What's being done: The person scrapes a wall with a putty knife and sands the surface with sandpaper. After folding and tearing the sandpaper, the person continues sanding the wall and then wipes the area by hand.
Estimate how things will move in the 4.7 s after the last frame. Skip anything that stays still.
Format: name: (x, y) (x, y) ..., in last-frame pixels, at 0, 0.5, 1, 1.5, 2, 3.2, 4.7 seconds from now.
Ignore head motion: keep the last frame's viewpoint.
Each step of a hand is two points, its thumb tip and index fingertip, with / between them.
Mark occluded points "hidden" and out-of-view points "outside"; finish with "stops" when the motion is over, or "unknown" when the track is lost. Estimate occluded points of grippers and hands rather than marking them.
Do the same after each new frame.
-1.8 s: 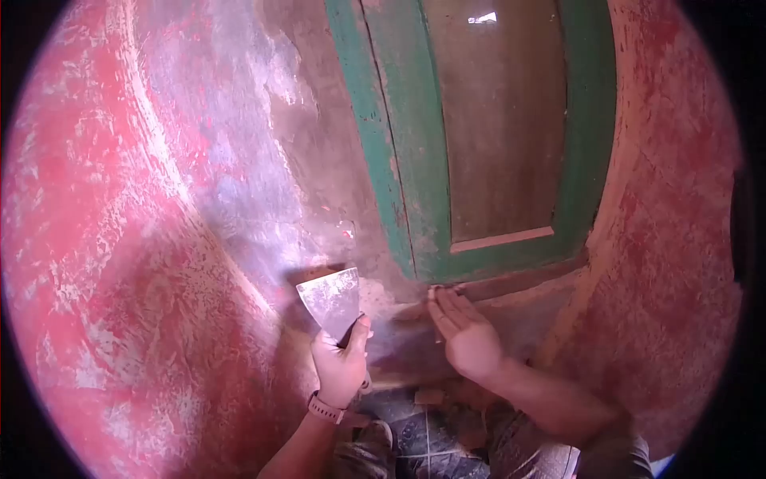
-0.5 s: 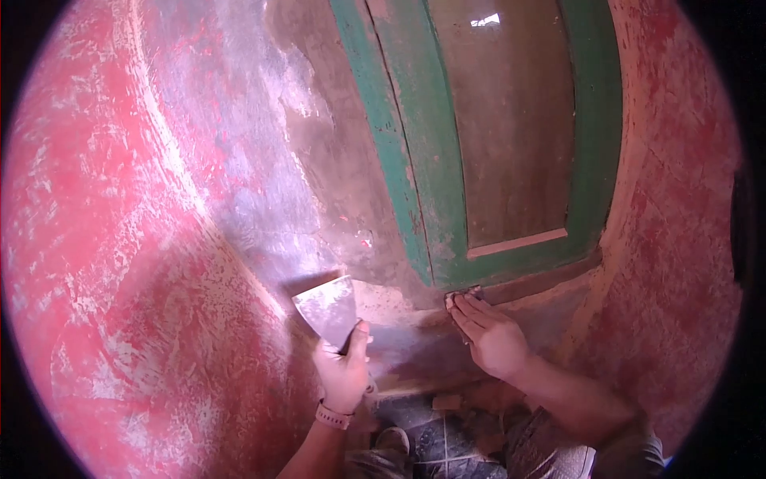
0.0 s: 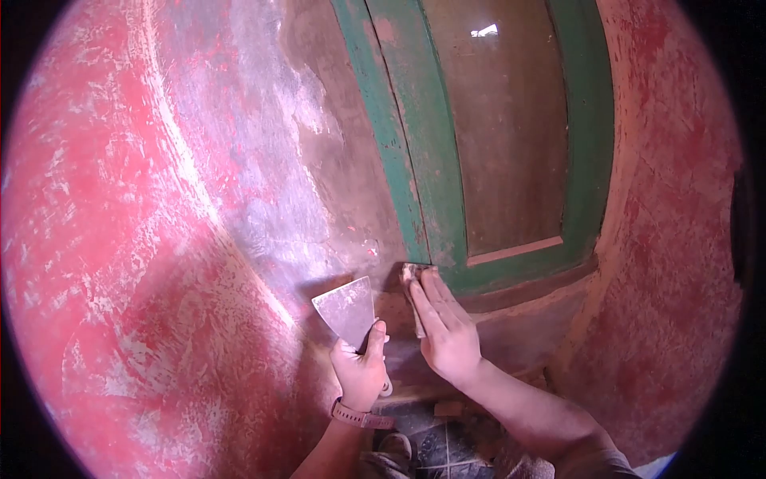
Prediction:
wide metal putty knife: (352, 325) (334, 330) (337, 331) (331, 332) (353, 326) (366, 320) (347, 325)
folded piece of sandpaper: (418, 295) (401, 312) (403, 310) (451, 294) (405, 316) (420, 305) (416, 316)
left hand: (380, 323)/(378, 324) (361, 328)/(359, 327) (365, 330)/(363, 329) (357, 331)/(356, 332) (379, 324)/(378, 325) (394, 318)/(391, 320) (374, 323)/(372, 325)
right hand: (428, 322)/(416, 284) (411, 336)/(396, 302) (417, 329)/(399, 298) (458, 310)/(455, 272) (416, 348)/(408, 295) (419, 319)/(422, 282) (422, 328)/(419, 289)

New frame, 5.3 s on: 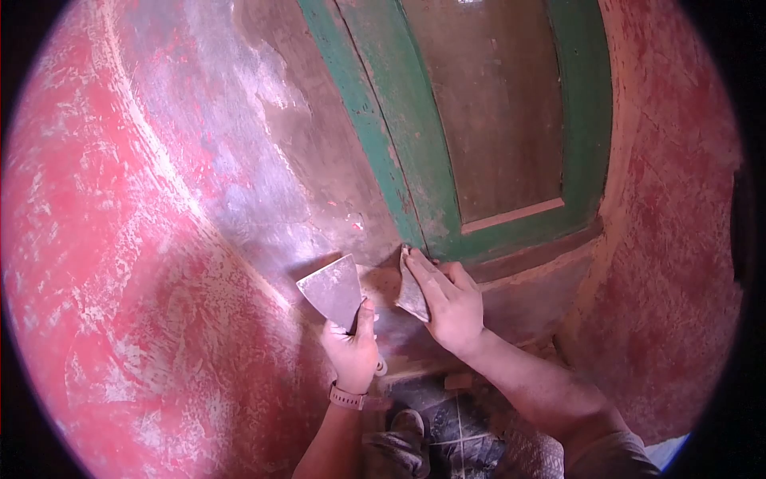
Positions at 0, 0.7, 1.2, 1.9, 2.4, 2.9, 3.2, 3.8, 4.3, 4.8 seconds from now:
wide metal putty knife: (339, 304) (348, 307) (348, 307) (340, 308) (349, 306) (354, 306) (343, 309) (337, 313) (352, 315) (353, 311)
folded piece of sandpaper: (413, 287) (417, 297) (417, 297) (450, 300) (436, 303) (428, 313) (479, 299) (482, 298) (459, 304) (416, 264)
left hand: (368, 302)/(365, 301) (377, 303)/(374, 301) (378, 304)/(375, 304) (369, 304)/(363, 303) (379, 305)/(374, 304) (385, 304)/(380, 305) (373, 308)/(370, 308) (364, 309)/(361, 309) (382, 314)/(377, 314) (380, 308)/(378, 309)
right hand: (427, 297)/(413, 259) (432, 300)/(423, 273) (433, 302)/(423, 276) (463, 300)/(455, 277) (452, 305)/(437, 279) (441, 315)/(425, 290) (487, 299)/(475, 274) (492, 301)/(477, 275) (475, 309)/(454, 283) (422, 277)/(412, 232)

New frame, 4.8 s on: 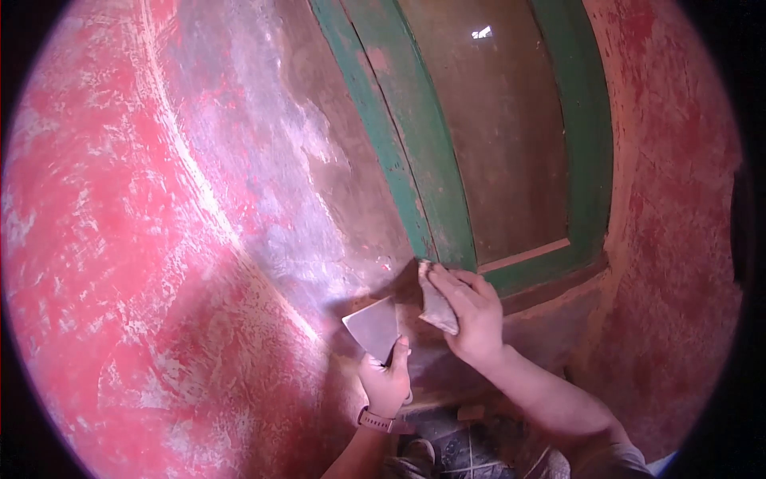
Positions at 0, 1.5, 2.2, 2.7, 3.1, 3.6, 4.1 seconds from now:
wide metal putty knife: (378, 341) (365, 342) (366, 341) (370, 343) (366, 344) (366, 344) (357, 344)
folded piece of sandpaper: (437, 301) (403, 335) (405, 338) (409, 335) (415, 305) (415, 305) (423, 319)
left hand: (403, 339)/(401, 340) (397, 342)/(389, 334) (389, 340)/(388, 333) (403, 341)/(400, 338) (395, 338)/(395, 332) (395, 337)/(396, 334) (382, 337)/(384, 334)
right hand: (441, 312)/(434, 273) (434, 343)/(419, 310) (402, 378)/(405, 328) (410, 364)/(417, 328) (419, 326)/(418, 295) (426, 335)/(420, 299) (431, 345)/(428, 310)

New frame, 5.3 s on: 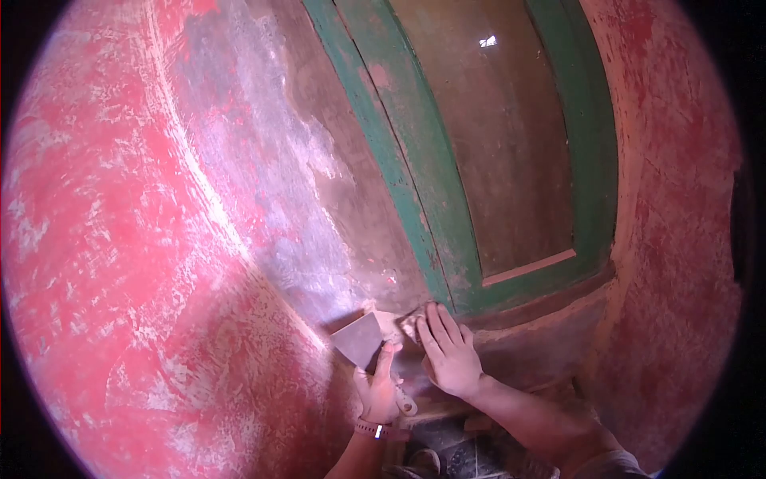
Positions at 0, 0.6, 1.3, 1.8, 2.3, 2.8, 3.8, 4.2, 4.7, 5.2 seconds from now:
wide metal putty knife: (364, 350) (358, 352) (368, 354) (364, 354) (353, 360) (372, 356) (358, 355) (348, 360) stops
folded piece of sandpaper: (416, 326) (397, 346) (420, 314) (417, 320) (419, 308) (416, 287) (410, 285) (411, 291) (411, 311) (412, 322)
left hand: (387, 342)/(392, 346) (389, 350)/(384, 347) (394, 346)/(397, 346) (387, 346)/(394, 348) (375, 350)/(375, 346) (385, 342)/(387, 346) (369, 338)/(367, 342) (357, 342)/(364, 346) stops
right hand: (430, 357)/(424, 319) (409, 375)/(397, 340) (427, 339)/(413, 313) (426, 344)/(408, 318) (427, 336)/(408, 307) (415, 314)/(409, 278) (407, 308)/(403, 274) (407, 312)/(404, 279) (415, 331)/(403, 299) (410, 348)/(405, 315)

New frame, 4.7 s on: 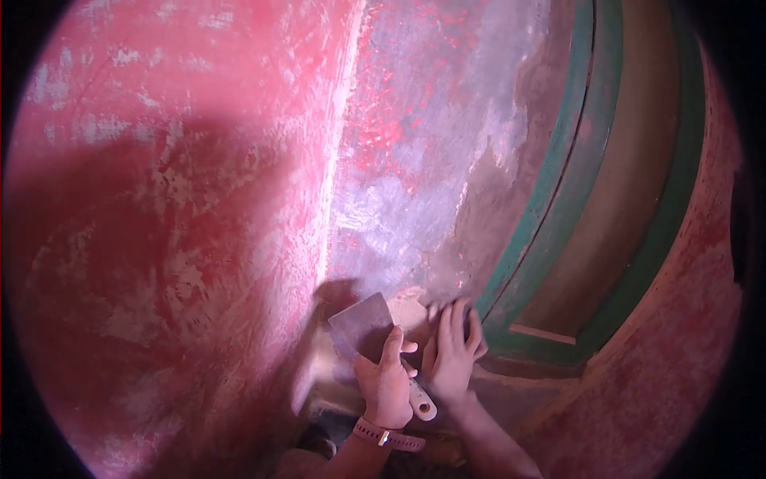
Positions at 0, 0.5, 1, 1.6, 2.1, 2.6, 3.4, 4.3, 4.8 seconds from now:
folded piece of sandpaper: (450, 320) (434, 328) (463, 296) (447, 329) (466, 304) (469, 304) (458, 317) (444, 321) (460, 297)
left hand: (398, 329)/(396, 335) (404, 332)/(401, 335) (398, 332)/(393, 336) (414, 331)/(407, 334) (408, 334)/(401, 334) stops
right hand: (438, 339)/(452, 306) (416, 351)/(433, 319) (443, 331)/(464, 289) (429, 358)/(447, 318) (442, 333)/(466, 290) (447, 334)/(470, 290) (437, 342)/(459, 303) (426, 349)/(442, 312) (438, 329)/(461, 285)

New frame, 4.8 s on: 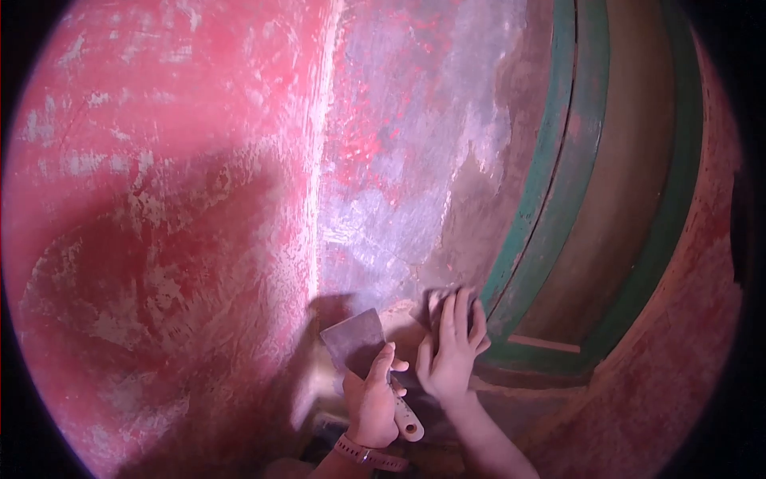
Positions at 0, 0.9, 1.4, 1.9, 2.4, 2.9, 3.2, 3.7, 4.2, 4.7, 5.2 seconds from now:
folded piece of sandpaper: (451, 309) (453, 323) (430, 344) (421, 323) (462, 317) (445, 338) (447, 334) (448, 334) (451, 323) (455, 331) (458, 324)
left hand: (391, 348)/(387, 351) (397, 349)/(393, 352) (389, 348)/(389, 350) (381, 346)/(383, 347) (377, 346)/(364, 345) (390, 349)/(381, 348) (392, 348)/(392, 348) (388, 347)/(388, 347) (392, 349)/(381, 347) (386, 348)/(378, 347) (396, 346)/(390, 345)
right hand: (430, 342)/(452, 297) (431, 354)/(452, 313) (415, 371)/(426, 333) (405, 353)/(413, 313) (438, 343)/(458, 304) (418, 360)/(443, 329) (422, 351)/(450, 320) (427, 354)/(450, 322) (427, 346)/(452, 315) (433, 357)/(453, 327) (437, 345)/(458, 314)

